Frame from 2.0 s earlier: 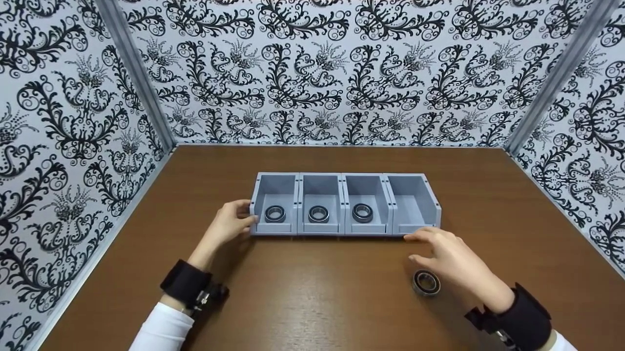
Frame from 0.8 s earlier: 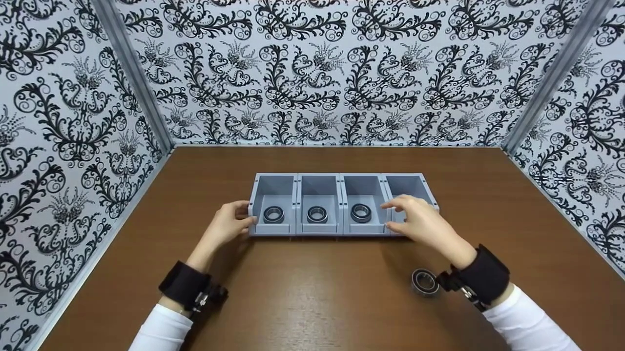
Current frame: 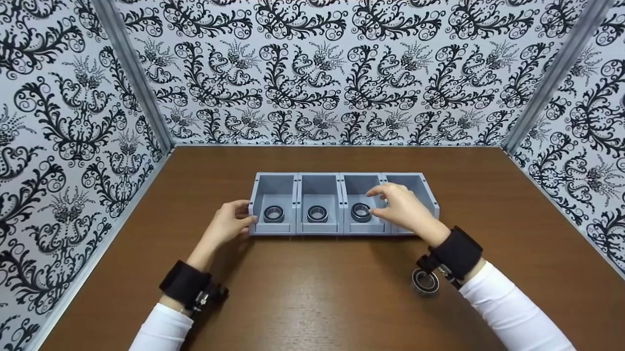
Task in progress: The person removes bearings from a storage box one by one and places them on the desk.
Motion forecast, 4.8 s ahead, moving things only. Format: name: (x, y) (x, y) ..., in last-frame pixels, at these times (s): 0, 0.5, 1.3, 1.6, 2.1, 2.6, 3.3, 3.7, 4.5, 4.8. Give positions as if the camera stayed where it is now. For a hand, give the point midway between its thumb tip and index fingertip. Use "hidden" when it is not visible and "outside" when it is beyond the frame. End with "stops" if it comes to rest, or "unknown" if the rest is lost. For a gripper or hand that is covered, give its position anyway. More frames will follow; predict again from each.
right hand: (369, 206) (363, 203) (357, 206) (356, 208) (356, 213) (358, 216) (359, 216) (359, 216) (357, 212) (357, 209)

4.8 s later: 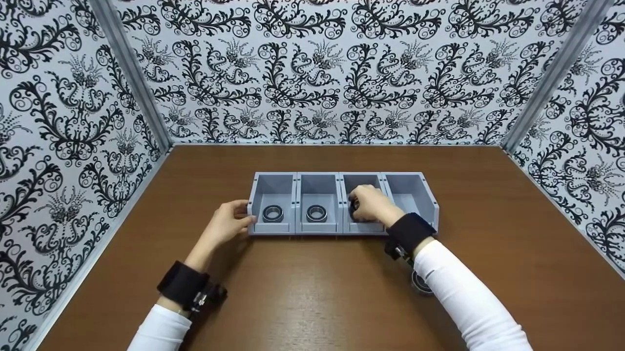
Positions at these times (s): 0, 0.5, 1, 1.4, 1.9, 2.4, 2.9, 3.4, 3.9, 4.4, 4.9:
black and steel ball bearing: (355, 207) (356, 205) (356, 202) (358, 198) (358, 195) (358, 192) (358, 191) (359, 190) (360, 193) (362, 195) (362, 200)

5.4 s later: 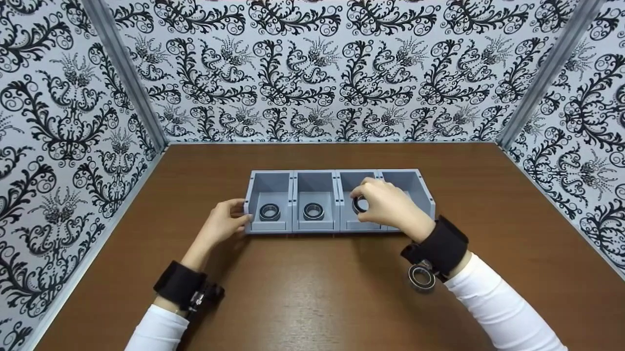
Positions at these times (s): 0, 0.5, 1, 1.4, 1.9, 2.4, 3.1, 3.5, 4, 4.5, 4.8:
black and steel ball bearing: (361, 204) (364, 208) (368, 215) (369, 220) (370, 226) (372, 234) (371, 246) (370, 254) (370, 261) (369, 268) (367, 273)
right hand: (357, 209) (361, 212) (364, 219) (365, 223) (366, 230) (368, 238) (367, 250) (367, 259) (367, 267) (367, 275) (367, 279)

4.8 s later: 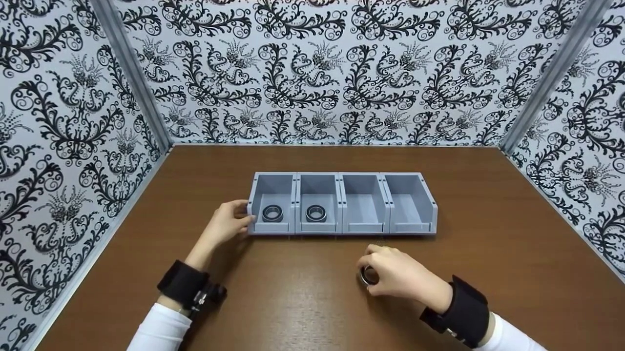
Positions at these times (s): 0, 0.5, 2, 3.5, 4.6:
right hand: (369, 282) (367, 285) (367, 287) (364, 284) (381, 249)

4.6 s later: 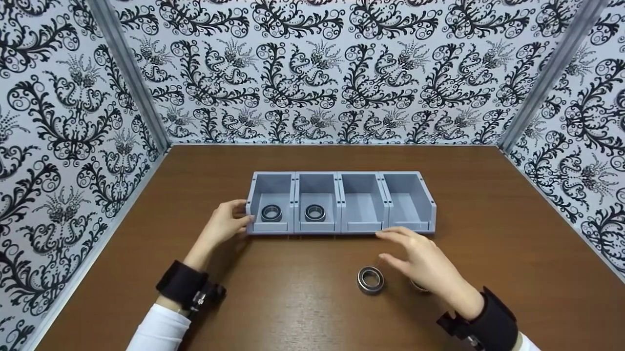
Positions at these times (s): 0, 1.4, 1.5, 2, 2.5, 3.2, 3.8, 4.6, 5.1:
right hand: (380, 248) (428, 214) (430, 212) (434, 210) (432, 211) (428, 212) stops

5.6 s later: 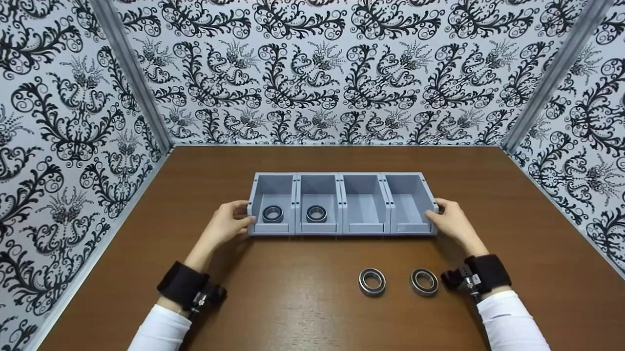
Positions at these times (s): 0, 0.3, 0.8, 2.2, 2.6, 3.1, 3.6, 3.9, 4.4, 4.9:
left hand: (255, 214) (255, 214) (255, 213) (248, 210) (252, 207) (261, 203) (275, 201) (283, 202) (296, 201) (307, 195)

